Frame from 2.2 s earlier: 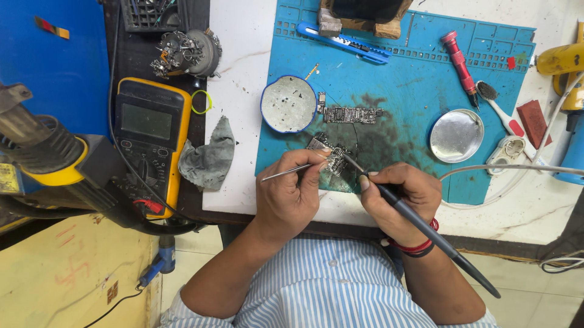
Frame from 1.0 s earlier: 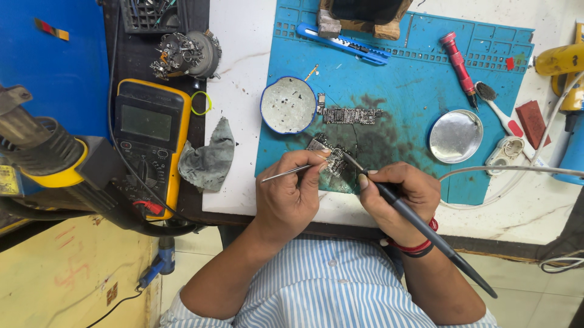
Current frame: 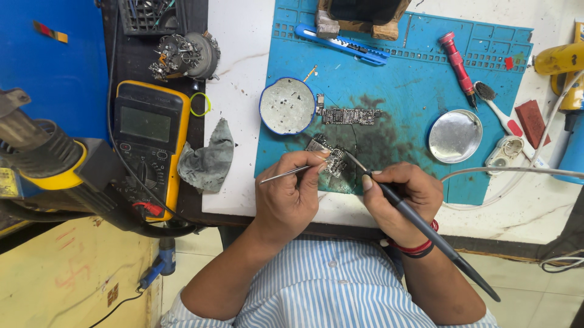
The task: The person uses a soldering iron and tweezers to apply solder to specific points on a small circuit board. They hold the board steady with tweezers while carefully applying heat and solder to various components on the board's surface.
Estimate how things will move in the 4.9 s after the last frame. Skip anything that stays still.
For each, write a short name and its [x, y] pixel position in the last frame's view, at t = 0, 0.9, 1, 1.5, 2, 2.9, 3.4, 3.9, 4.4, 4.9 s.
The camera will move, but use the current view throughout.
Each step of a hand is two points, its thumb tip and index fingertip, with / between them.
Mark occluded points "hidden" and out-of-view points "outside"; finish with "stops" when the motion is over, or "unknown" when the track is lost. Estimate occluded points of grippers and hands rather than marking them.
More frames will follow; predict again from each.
metal tweezers: [293, 171] [293, 172] [293, 172] [293, 172] [292, 171] [293, 172] [293, 173] [294, 181] [294, 181] [304, 179]
small circuit board with metal shield: [328, 157] [329, 157] [330, 157] [329, 157] [328, 157] [330, 158] [329, 159] [335, 170] [335, 180] [334, 175]
left hand: [321, 162]/[315, 157] [322, 162]/[316, 156] [321, 162]/[316, 157] [321, 163]/[315, 158] [320, 162]/[314, 157] [321, 163]/[316, 158] [321, 164]/[315, 159] [326, 175]/[321, 164] [327, 179]/[326, 168] [333, 173]/[330, 166]
right hand: [368, 179]/[377, 177] [369, 179]/[379, 178] [369, 180]/[379, 179] [369, 179]/[377, 178] [372, 179]/[381, 180] [373, 180]/[382, 181] [379, 180]/[390, 181] [387, 182]/[398, 181] [376, 189]/[387, 185] [371, 187]/[382, 188]

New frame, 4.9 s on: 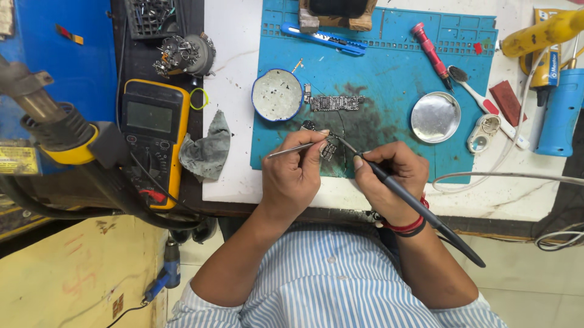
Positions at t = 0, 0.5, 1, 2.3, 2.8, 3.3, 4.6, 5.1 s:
dark grey soldering iron: [397, 189] [396, 184] [395, 184] [399, 189] [400, 189] [397, 183] [370, 182] [370, 185]
metal tweezers: [296, 149] [295, 145] [295, 145] [294, 145] [295, 145] [294, 145] [284, 151] [279, 155]
left hand: [322, 142]/[319, 135] [321, 139]/[318, 132] [321, 138]/[316, 132] [321, 138]/[317, 131] [321, 138]/[317, 132] [320, 137]/[317, 131] [314, 141]/[308, 136] [311, 144]/[303, 138]
right hand: [360, 158]/[370, 158] [360, 155]/[368, 154] [359, 155]/[369, 154] [362, 163]/[371, 165] [362, 162]/[370, 165] [360, 153]/[370, 154] [346, 156]/[345, 144] [345, 156]/[346, 141]

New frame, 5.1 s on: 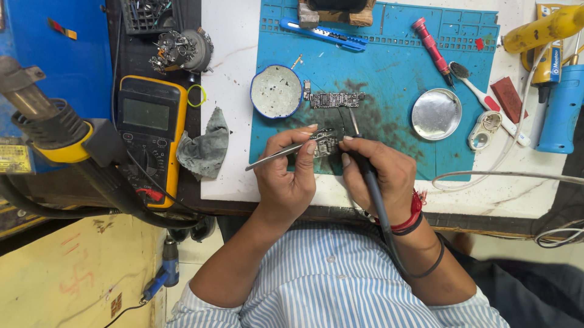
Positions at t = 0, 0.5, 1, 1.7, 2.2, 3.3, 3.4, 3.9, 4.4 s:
dark grey soldering iron: [372, 184] [385, 178] [386, 184] stops
metal tweezers: [279, 154] [274, 147] [276, 141] stops
left hand: [312, 143]/[304, 136] [304, 139]/[299, 134] stops
right hand: [346, 155]/[347, 139] [359, 153]/[371, 135] [345, 159]/[354, 154] stops

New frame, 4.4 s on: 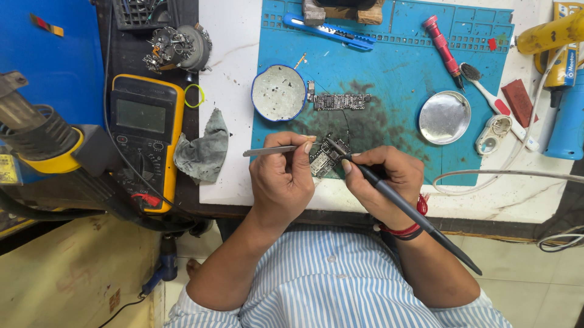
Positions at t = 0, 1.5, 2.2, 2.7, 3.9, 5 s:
dark grey soldering iron: [389, 193] [390, 191] [437, 204] [439, 210] [400, 202] [397, 200]
metal tweezers: [278, 149] [278, 149] [277, 153] [276, 154] [298, 160] [297, 161]
left hand: [306, 143]/[299, 140] [306, 142]/[298, 139] [305, 147]/[298, 144] [305, 149]/[298, 146] [326, 154]/[321, 150] [326, 155]/[321, 151]
right hand: [348, 164]/[357, 160] [350, 161]/[359, 158] [390, 164]/[397, 164] [394, 170]/[401, 172] [365, 170]/[374, 169] [361, 169]/[370, 165]

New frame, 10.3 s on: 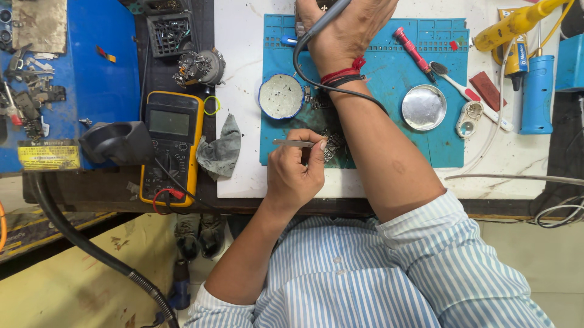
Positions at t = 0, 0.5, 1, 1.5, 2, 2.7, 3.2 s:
dark grey soldering iron: hidden hidden [403, 19] [403, 139] [401, 176] [395, 174] [394, 174]

